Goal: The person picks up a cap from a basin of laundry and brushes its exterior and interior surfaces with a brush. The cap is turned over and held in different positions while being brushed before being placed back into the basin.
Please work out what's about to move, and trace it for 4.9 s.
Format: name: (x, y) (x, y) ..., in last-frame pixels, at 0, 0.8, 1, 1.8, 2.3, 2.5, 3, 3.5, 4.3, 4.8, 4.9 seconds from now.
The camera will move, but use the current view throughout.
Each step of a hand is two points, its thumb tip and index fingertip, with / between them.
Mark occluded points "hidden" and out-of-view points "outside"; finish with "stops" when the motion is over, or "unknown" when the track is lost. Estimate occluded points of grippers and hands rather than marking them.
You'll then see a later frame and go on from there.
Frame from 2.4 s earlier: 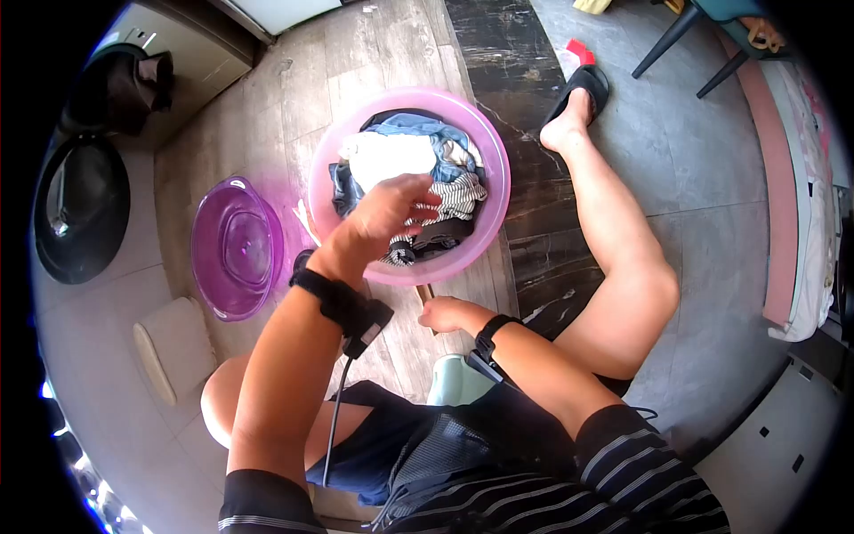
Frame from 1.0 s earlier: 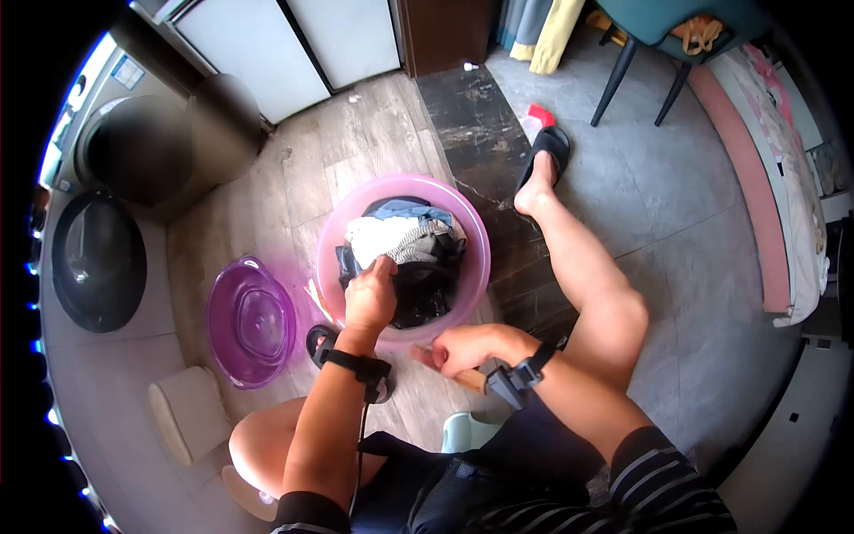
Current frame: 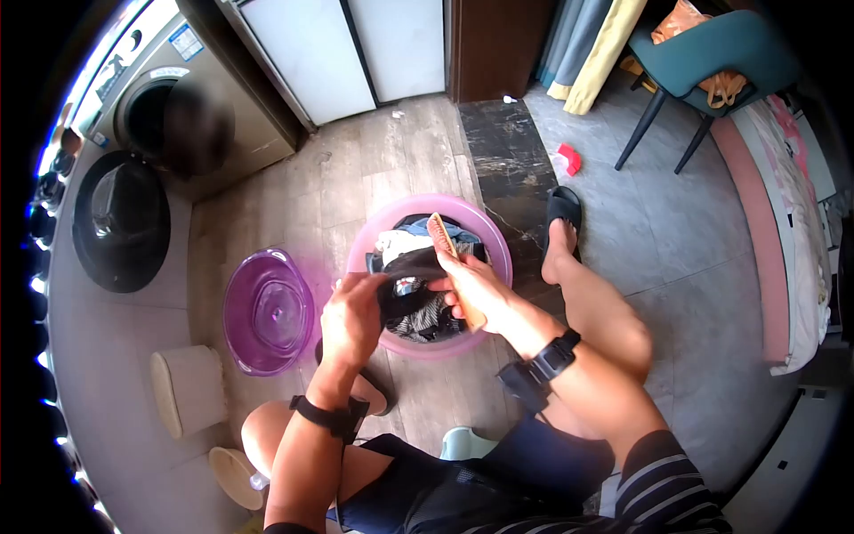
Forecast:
dark baseball cap: (416, 272) (398, 247) (394, 249) (397, 270) (425, 261) (425, 278) (434, 274) (423, 279) (419, 271) (409, 279) (411, 280)
wooden scrub brush: (454, 267) (465, 271) (437, 267) (437, 257) (410, 282) (431, 267) (407, 290) (455, 241) (482, 215) (438, 246) (417, 268)
left hand: (371, 297)/(381, 277) (369, 279)/(386, 258) (375, 283)/(386, 261) (401, 308)/(412, 291) (416, 326)/(424, 312) (419, 328)/(425, 312) (414, 329)/(421, 307) (401, 329)/(412, 299) (370, 312)/(384, 277) (359, 286)/(383, 270) (356, 276)/(384, 262)
right hand: (440, 255)/(439, 265) (436, 288)/(445, 254) (445, 284)/(452, 254) (447, 278)/(446, 251) (423, 304)/(414, 272) (438, 285)/(435, 260) (425, 306)/(420, 275) (465, 254)/(466, 227) (486, 229)/(482, 206) (450, 273)/(455, 237) (430, 290)/(431, 251)

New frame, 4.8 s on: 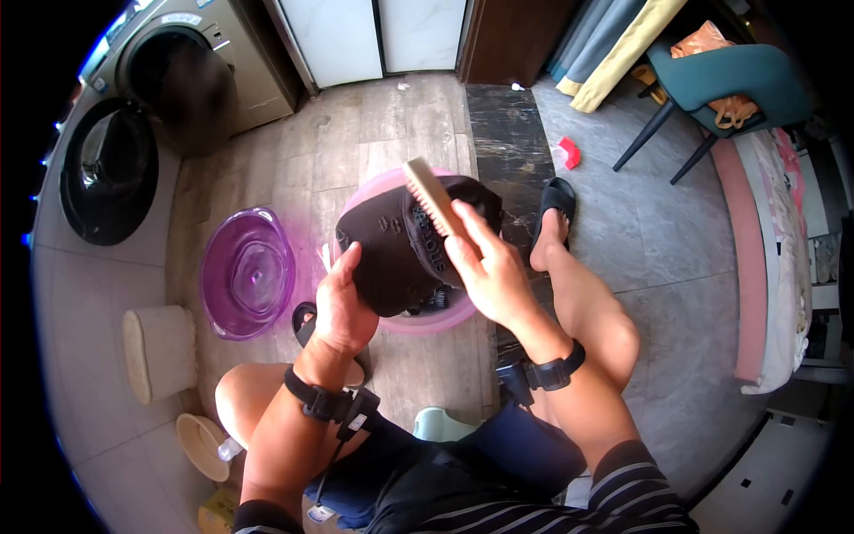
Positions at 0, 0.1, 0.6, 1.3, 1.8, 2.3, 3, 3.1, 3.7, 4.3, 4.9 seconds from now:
dark baseball cap: (408, 244) (411, 245) (396, 217) (386, 212) (400, 206) (415, 220) (381, 212) (376, 221) (387, 214) (383, 226) (387, 230)
wooden scrub brush: (443, 214) (419, 233) (394, 234) (450, 200) (503, 211) (512, 198) (385, 265) (401, 242) (397, 247) (436, 220) (410, 233)
left hand: (355, 246)/(382, 232) (354, 236)/(384, 224) (339, 232)/(366, 218) (316, 234)/(343, 219) (297, 227)/(334, 210) (345, 237)/(378, 215) (324, 233)/(372, 216) (330, 233)/(377, 217) (329, 232)/(375, 214) (311, 235)/(360, 223) (348, 246)/(386, 221)
right hand: (453, 241)/(461, 206) (431, 257)/(436, 217) (403, 262)/(405, 224) (454, 219)/(462, 201) (486, 214)/(496, 192) (489, 217)/(493, 194) (409, 296)/(401, 253) (422, 270)/(417, 229) (415, 283)/(410, 244) (452, 255)/(450, 217) (432, 268)/(425, 228)

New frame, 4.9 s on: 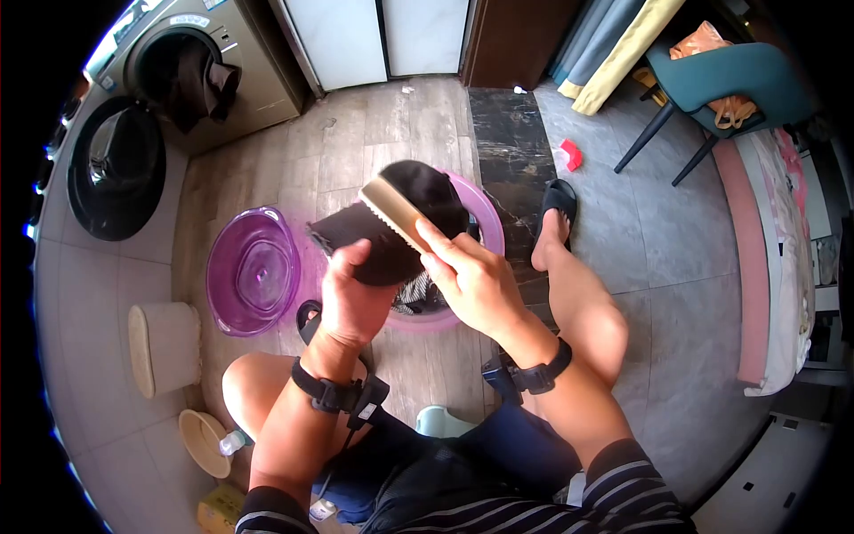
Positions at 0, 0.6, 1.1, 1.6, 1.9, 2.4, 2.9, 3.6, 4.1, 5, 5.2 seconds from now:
dark baseball cap: (390, 224) (354, 206) (342, 224) (329, 220) (329, 214) (375, 217) (387, 211) (401, 226) (406, 245) (431, 210) (414, 225)
wooden scrub brush: (411, 227) (450, 266) (450, 286) (441, 287) (446, 272) (406, 253) (387, 251) (455, 199) (466, 239) (502, 264) (496, 274)
left hand: (352, 239)/(388, 216) (289, 234)/(320, 206) (294, 242)/(323, 221) (297, 254)/(317, 226) (306, 244)/(324, 222) (378, 258)/(396, 232) (386, 284)/(402, 250) (393, 307)/(409, 273) (407, 309)/(425, 272) (368, 252)/(389, 250) (370, 249)/(398, 236)
right hand: (432, 261)/(425, 222) (461, 290)/(456, 263) (460, 295)/(461, 294) (447, 293)/(446, 293) (457, 286)/(455, 270) (430, 283)/(426, 256) (416, 285)/(409, 256) (466, 225)/(470, 195) (447, 252)/(449, 223) (512, 236)/(491, 191) (492, 244)/(471, 211)

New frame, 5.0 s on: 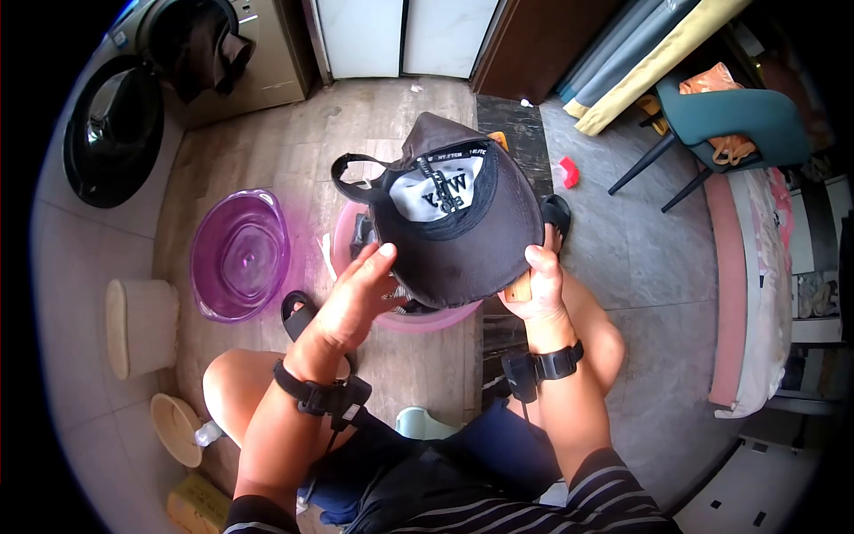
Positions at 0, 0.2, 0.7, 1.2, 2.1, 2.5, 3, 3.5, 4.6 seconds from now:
dark baseball cap: (451, 214) (431, 226) (384, 206) (381, 220) (389, 240) (386, 244) (395, 235) (369, 201) (407, 218)
wooden scrub brush: (516, 274) (505, 283) (469, 216) (428, 243) (463, 222) (458, 287) (448, 285) (475, 235) (421, 250)
left hand: (383, 249)/(397, 249) (389, 246)/(414, 236) (354, 228)/(384, 219) (349, 234)/(373, 230) (367, 262)/(374, 263) (360, 251)/(370, 255) (353, 240)/(371, 242) (312, 213)/(344, 206) (349, 210)/(390, 215)
right hand: (532, 248)/(510, 203) (507, 254)/(484, 219) (468, 271)/(483, 224) (441, 271)/(437, 248) (467, 248)/(468, 228) (467, 299)/(470, 293) (454, 293)/(452, 289) (484, 259)/(487, 243) (421, 285)/(430, 244)

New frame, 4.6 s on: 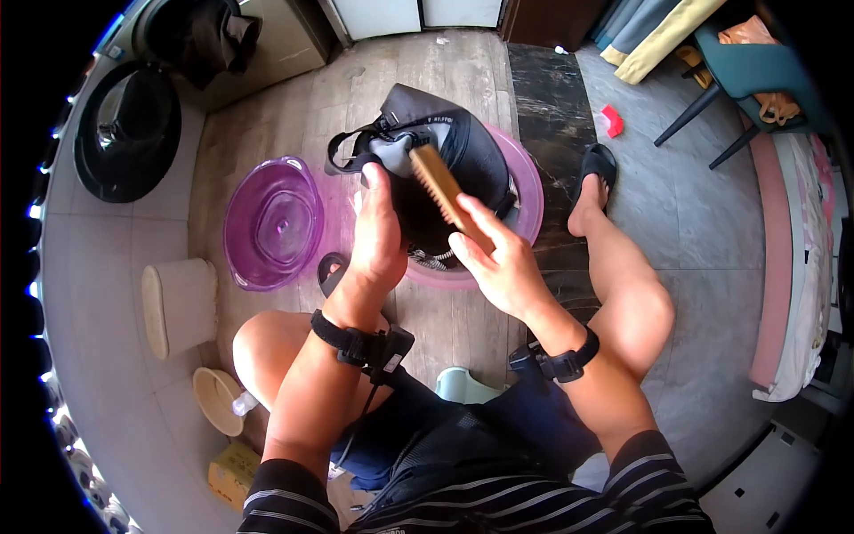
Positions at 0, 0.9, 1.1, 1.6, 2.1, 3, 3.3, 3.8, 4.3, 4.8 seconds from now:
dark baseball cap: (434, 167) (444, 178) (447, 169) (446, 171) (452, 167) (468, 165) (463, 174) (473, 183) (436, 171) (469, 186)
wooden scrub brush: (451, 200) (392, 205) (424, 179) (413, 193) (426, 188) (415, 192) (412, 190) (421, 191) (428, 237) (569, 128)
left hand: (368, 163)/(416, 165) (423, 198)/(436, 197) (427, 196)/(438, 197) (418, 196)/(430, 196) (396, 181)/(432, 186) (363, 177)/(401, 166) (369, 182)/(402, 175) (393, 185)/(421, 182) (350, 165)/(387, 166) (404, 217)/(416, 193)
right hand: (452, 240)/(461, 194) (404, 281)/(416, 201) (432, 253)/(447, 177) (420, 268)/(438, 188) (434, 253)/(450, 184) (433, 233)/(430, 193) (428, 236)/(424, 198) (439, 238)/(435, 197) (451, 274)/(444, 235) (531, 188)/(588, 126)

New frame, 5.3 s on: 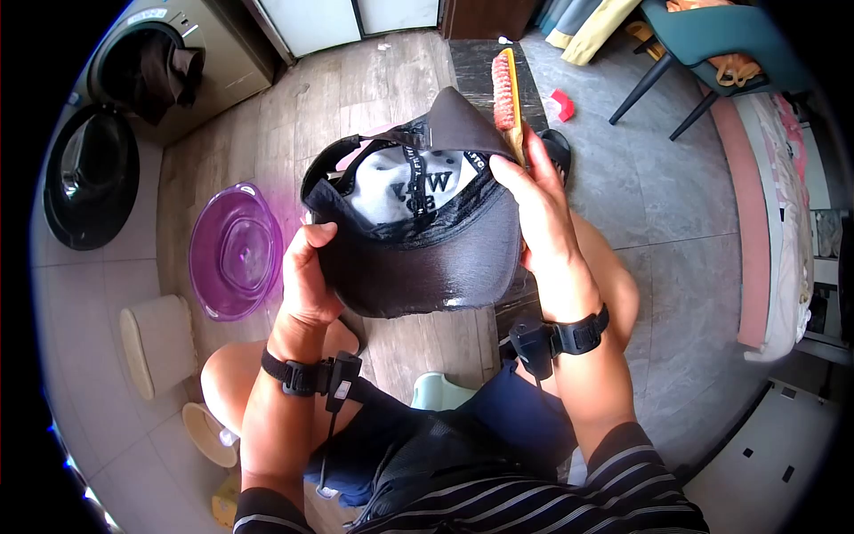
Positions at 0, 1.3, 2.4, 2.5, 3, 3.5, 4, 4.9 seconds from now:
dark baseball cap: (416, 207) (353, 187) (353, 203) (363, 208) (363, 204) (372, 210) (374, 219) (377, 211)
wooden scrub brush: (510, 117) (403, 176) (410, 197) (423, 183) (401, 211) (394, 230) (390, 236) (426, 191)
left hand: (325, 223)/(361, 205) (343, 234)/(349, 213) (345, 244)/(349, 211) (343, 247)/(346, 214) (349, 248)/(350, 209) (354, 254)/(353, 210) stops
right hand: (497, 158)/(503, 118) (422, 209)/(419, 176) (420, 224)/(417, 197) (432, 209)/(430, 181) (407, 237)/(402, 205) (402, 247)/(394, 216) (406, 245)/(398, 215) (433, 213)/(432, 184)

